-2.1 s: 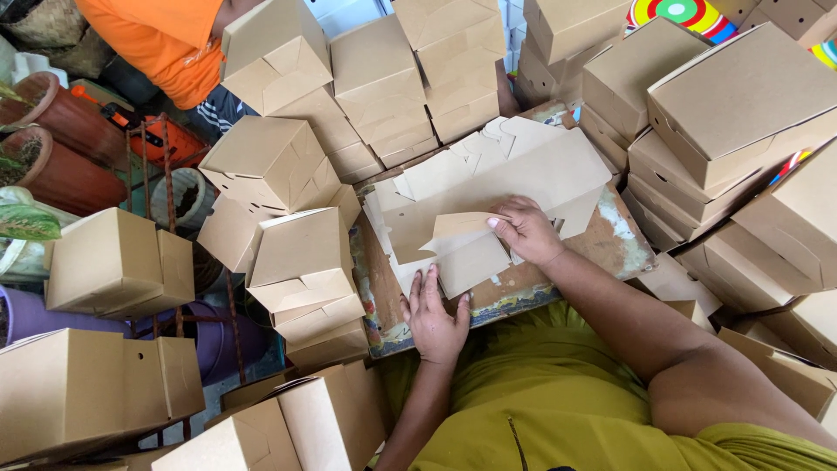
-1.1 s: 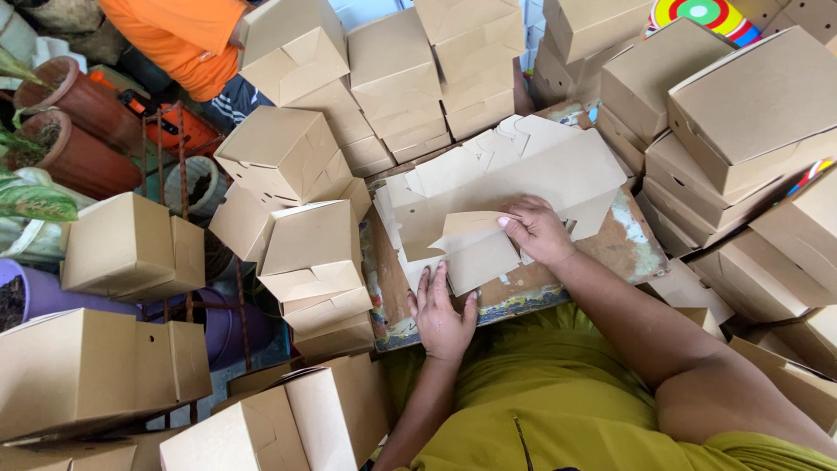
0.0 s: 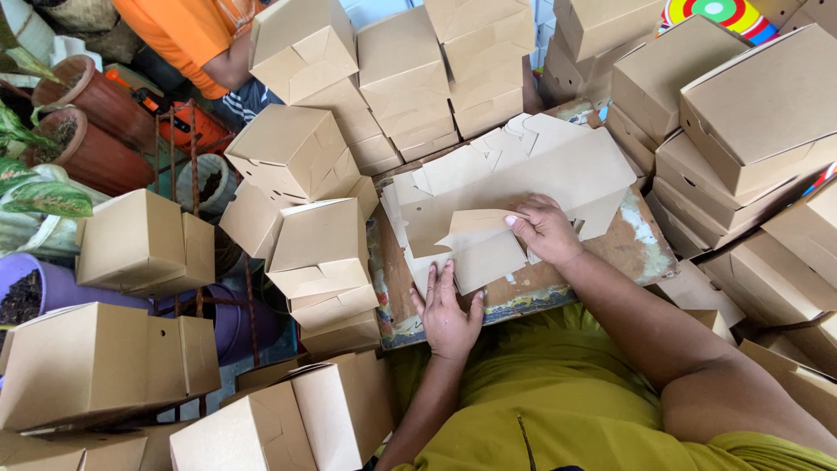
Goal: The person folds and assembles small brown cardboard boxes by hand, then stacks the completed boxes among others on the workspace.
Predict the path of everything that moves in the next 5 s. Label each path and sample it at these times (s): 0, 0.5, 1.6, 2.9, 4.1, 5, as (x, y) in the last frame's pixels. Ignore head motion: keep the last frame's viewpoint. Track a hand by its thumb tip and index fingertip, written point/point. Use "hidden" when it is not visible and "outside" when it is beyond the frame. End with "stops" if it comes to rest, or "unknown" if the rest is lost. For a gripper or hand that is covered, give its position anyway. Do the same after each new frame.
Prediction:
brown cardboard box blank: (509, 198) (511, 198) (510, 199) (511, 203) (503, 199) (506, 236)
left hand: (480, 295)/(450, 262) (482, 297)/(453, 263) (481, 296)/(454, 264) (481, 298)/(454, 266) (449, 284)/(435, 264) (422, 304)/(435, 304)
right hand: (510, 218)/(509, 221) (510, 218)/(512, 224) (508, 220)/(506, 219) (508, 224)/(504, 225) (500, 220)/(497, 220) (543, 219)/(532, 215)

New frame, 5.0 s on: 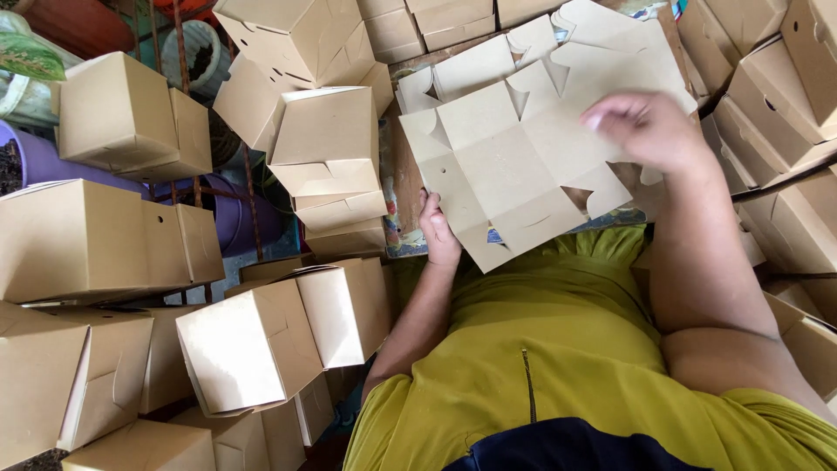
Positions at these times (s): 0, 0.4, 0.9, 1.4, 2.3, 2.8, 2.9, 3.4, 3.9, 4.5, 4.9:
brown cardboard box blank: (543, 144) (556, 132) (541, 127) (548, 112) (552, 97) (557, 103) (552, 104) (529, 102) (540, 108) (542, 99) (532, 100)
left hand: (437, 213)/(449, 214) (456, 199)/(454, 186) (437, 195)/(430, 186) (471, 195)/(420, 165) (470, 177)/(472, 145) (476, 170)/(479, 169) (478, 167)/(478, 168) (467, 165)/(465, 178) (472, 164)/(467, 178) (467, 163)/(463, 176) (465, 162)/(462, 171)
right hand: (595, 125)/(581, 119) (646, 100)/(665, 61) (666, 82)/(715, 9) (692, 71)/(683, 19) (655, 75)/(695, 12) (588, 127)/(602, 104) (588, 133)/(606, 102) (566, 132)/(566, 86) (567, 118)/(566, 123) (575, 140)/(596, 96) (543, 137)/(542, 133)

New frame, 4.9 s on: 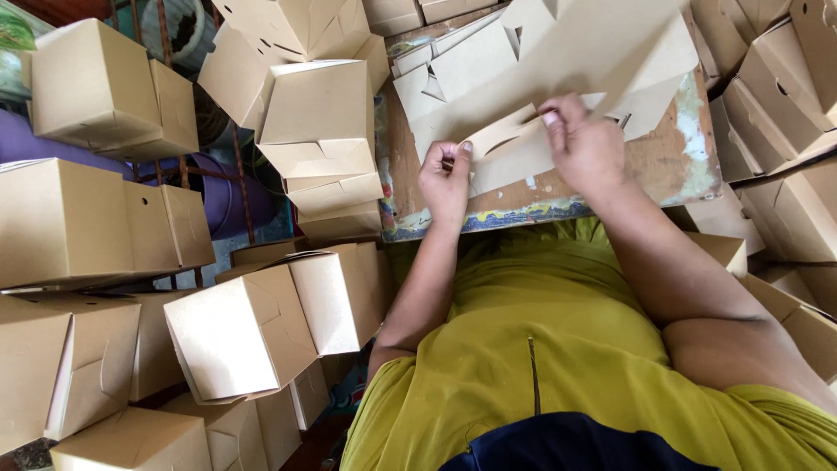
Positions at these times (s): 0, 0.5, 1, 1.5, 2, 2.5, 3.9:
brown cardboard box blank: (539, 79) (536, 70) (516, 84) (506, 86) (502, 83) (497, 79) (487, 81)
left hand: (466, 144)/(463, 154) (468, 145)/(460, 139) (490, 158)/(484, 141) (456, 170)/(465, 165) (479, 141)/(476, 145) (489, 144)/(492, 142) (494, 141)/(484, 144)
right hand: (548, 118)/(548, 114) (544, 121)/(549, 112) (525, 138)/(531, 136) (522, 137)/(528, 135) (521, 136)/(525, 137) (522, 140)/(528, 139) (528, 146)/(509, 143)

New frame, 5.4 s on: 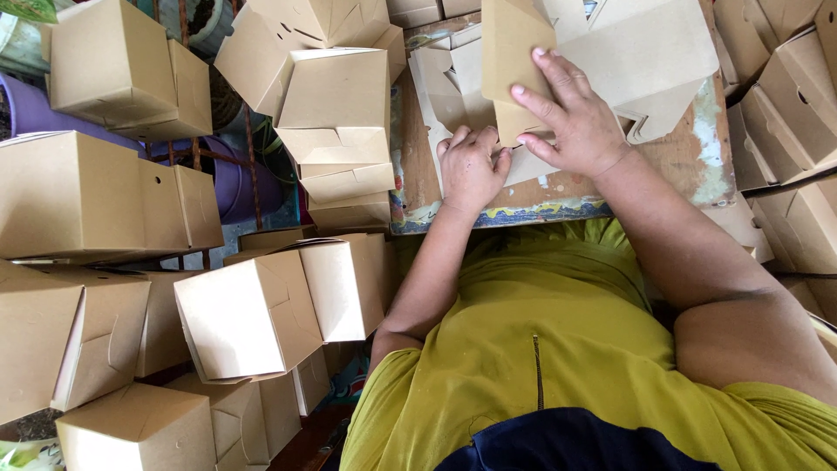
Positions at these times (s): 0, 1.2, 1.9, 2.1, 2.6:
left hand: (505, 153)/(493, 152) (501, 154)/(448, 97) (490, 132)/(460, 98) (485, 136)/(467, 103) (490, 139)/(459, 104)
right hand: (517, 140)/(515, 90) (524, 138)/(525, 124) (536, 103)/(572, 47) (540, 105)/(559, 60) (542, 103)/(566, 58)

